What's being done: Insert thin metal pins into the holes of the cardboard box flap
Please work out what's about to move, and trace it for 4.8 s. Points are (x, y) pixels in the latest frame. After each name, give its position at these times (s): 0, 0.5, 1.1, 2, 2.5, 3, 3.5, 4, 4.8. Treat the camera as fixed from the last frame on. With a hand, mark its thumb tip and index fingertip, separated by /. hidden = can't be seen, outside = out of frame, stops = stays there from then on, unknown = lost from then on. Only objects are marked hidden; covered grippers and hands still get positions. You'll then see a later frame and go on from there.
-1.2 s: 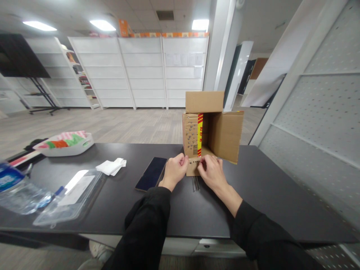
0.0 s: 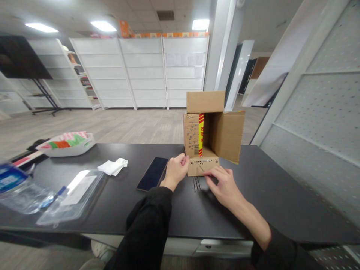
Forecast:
thin dark metal pin: (201, 170) (201, 183) stops
right hand: (207, 176)/(204, 177) (206, 190)/(204, 193) (206, 189)/(202, 191) (206, 190)/(203, 192) (206, 190)/(202, 191) (208, 185)/(205, 187) (206, 163)/(203, 160) (204, 163)/(202, 161) (204, 161)/(202, 162)

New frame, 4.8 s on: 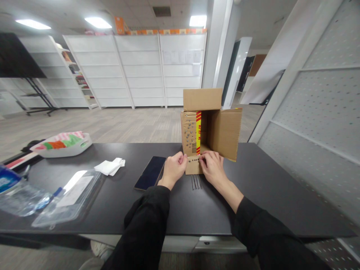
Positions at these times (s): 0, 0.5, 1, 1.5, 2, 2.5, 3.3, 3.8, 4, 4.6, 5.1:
thin dark metal pin: hidden hidden hidden (199, 159) (199, 159) (203, 164) (202, 181) stops
right hand: (202, 159)/(200, 160) (202, 159)/(200, 160) (202, 160)/(200, 161) (201, 160)/(199, 160) (201, 160)/(200, 160) (206, 171)/(204, 171) (208, 188)/(205, 190) (208, 188)/(205, 190) (207, 188)/(204, 190) (207, 187)/(204, 188) (205, 163)/(203, 162)

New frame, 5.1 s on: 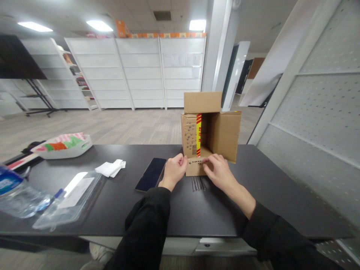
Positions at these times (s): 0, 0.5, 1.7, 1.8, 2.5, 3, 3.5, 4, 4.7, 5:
thin dark metal pin: hidden hidden hidden (200, 159) (199, 160) (202, 165) (205, 182) stops
right hand: (206, 165)/(203, 164) (203, 162)/(202, 161) (203, 161)/(202, 162) (204, 161)/(201, 161) (203, 162)/(200, 161) (206, 171)/(202, 172) (209, 188)/(206, 191) stops

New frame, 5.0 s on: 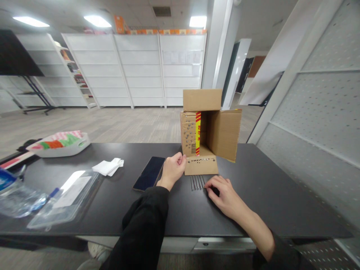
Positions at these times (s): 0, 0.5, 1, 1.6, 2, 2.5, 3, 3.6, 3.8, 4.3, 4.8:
thin dark metal pin: hidden hidden hidden hidden hidden hidden hidden (201, 159) (202, 157) (209, 170) (207, 181)
right hand: (209, 188)/(206, 191) (209, 171)/(206, 171) (205, 160)/(203, 160) (204, 160)/(203, 161) (204, 159)/(203, 161) (204, 159)/(203, 161) (203, 161)/(203, 161) (205, 159)/(202, 157) (206, 157)/(202, 156) (212, 177)/(209, 177) (212, 188)/(208, 191)

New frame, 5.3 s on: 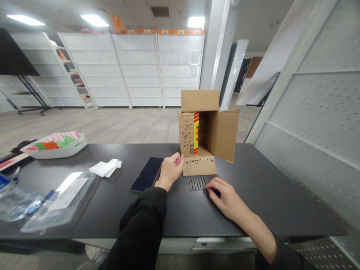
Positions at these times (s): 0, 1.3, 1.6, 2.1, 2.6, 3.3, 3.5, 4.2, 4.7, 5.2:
thin dark metal pin: hidden hidden hidden hidden hidden (201, 161) (201, 161) (206, 160) (211, 180) (208, 183)
right hand: (210, 189)/(205, 191) (211, 187)/(207, 190) (210, 171)/(207, 173) (204, 162)/(203, 161) (205, 162)/(202, 161) (204, 161)/(203, 161) (204, 161)/(204, 160) (211, 161)/(209, 161) (215, 187)/(211, 189) (214, 189)/(210, 191)

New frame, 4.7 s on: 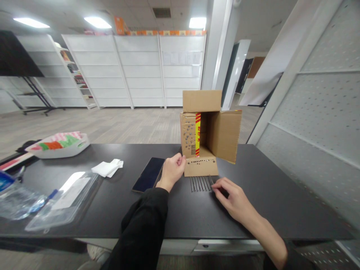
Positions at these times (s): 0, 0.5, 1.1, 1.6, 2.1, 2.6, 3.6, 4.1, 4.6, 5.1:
right hand: (216, 188)/(213, 190) (215, 190)/(211, 192) (215, 190)/(212, 192) (216, 191)/(213, 192) (216, 190)/(213, 193) (216, 190)/(213, 193) (214, 170)/(210, 167) (208, 162)/(206, 160) (209, 161)/(207, 162) (209, 159)/(208, 159)

